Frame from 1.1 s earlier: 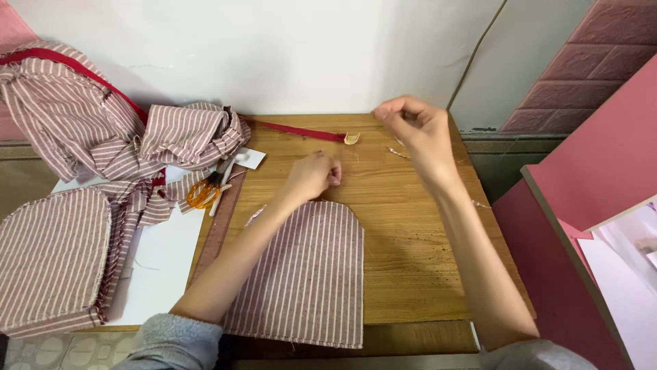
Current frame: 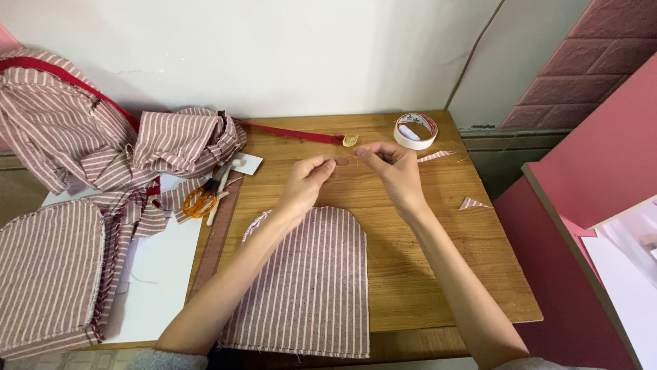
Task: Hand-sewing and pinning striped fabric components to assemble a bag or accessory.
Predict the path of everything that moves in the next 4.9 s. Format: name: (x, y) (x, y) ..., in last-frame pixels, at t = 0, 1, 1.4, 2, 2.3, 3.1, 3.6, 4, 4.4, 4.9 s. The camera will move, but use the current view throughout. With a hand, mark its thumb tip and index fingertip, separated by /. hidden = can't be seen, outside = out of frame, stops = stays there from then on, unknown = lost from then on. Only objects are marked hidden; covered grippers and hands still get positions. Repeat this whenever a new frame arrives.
length of white sewing thread: (354, 153) (350, 161) (349, 162) (351, 164) (350, 164) (376, 156) (375, 118) (357, 117) (273, 180) (302, 179)
left hand: (331, 166)/(339, 165) (353, 167)/(359, 162) (351, 169)/(357, 162) (350, 169)/(355, 161) (348, 169)/(353, 163) (351, 179)/(357, 178) (284, 95)/(287, 91) unknown
right hand: (355, 151)/(353, 149) (355, 163)/(353, 161) (351, 163)/(351, 163) (353, 164)/(351, 162) (351, 163)/(350, 161) (410, 128)/(407, 128) (411, 129)/(408, 132) (410, 130)/(407, 132) (404, 132)/(404, 132) (411, 142)/(418, 134)

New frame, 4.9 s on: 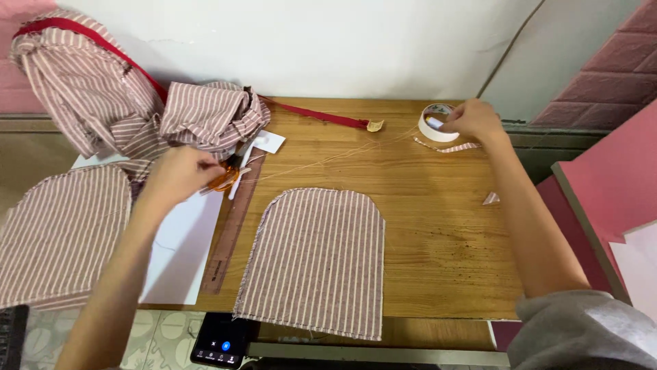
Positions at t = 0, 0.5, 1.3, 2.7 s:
orange-handled scissors: (231, 166) (252, 110) (424, 154) (306, 117)
small white thread spool: (435, 123) (454, 104) (467, 98) (446, 112)
length of white sewing thread: (323, 160) (335, 153) (333, 158) (365, 183)
left hand: (225, 172)/(220, 169) (238, 130)/(226, 123) (424, 155)/(421, 178) (337, 219)/(334, 219)
right hand: (437, 131)/(445, 123) (451, 112)/(460, 101) (462, 102)/(469, 93) (376, 123)/(369, 136)

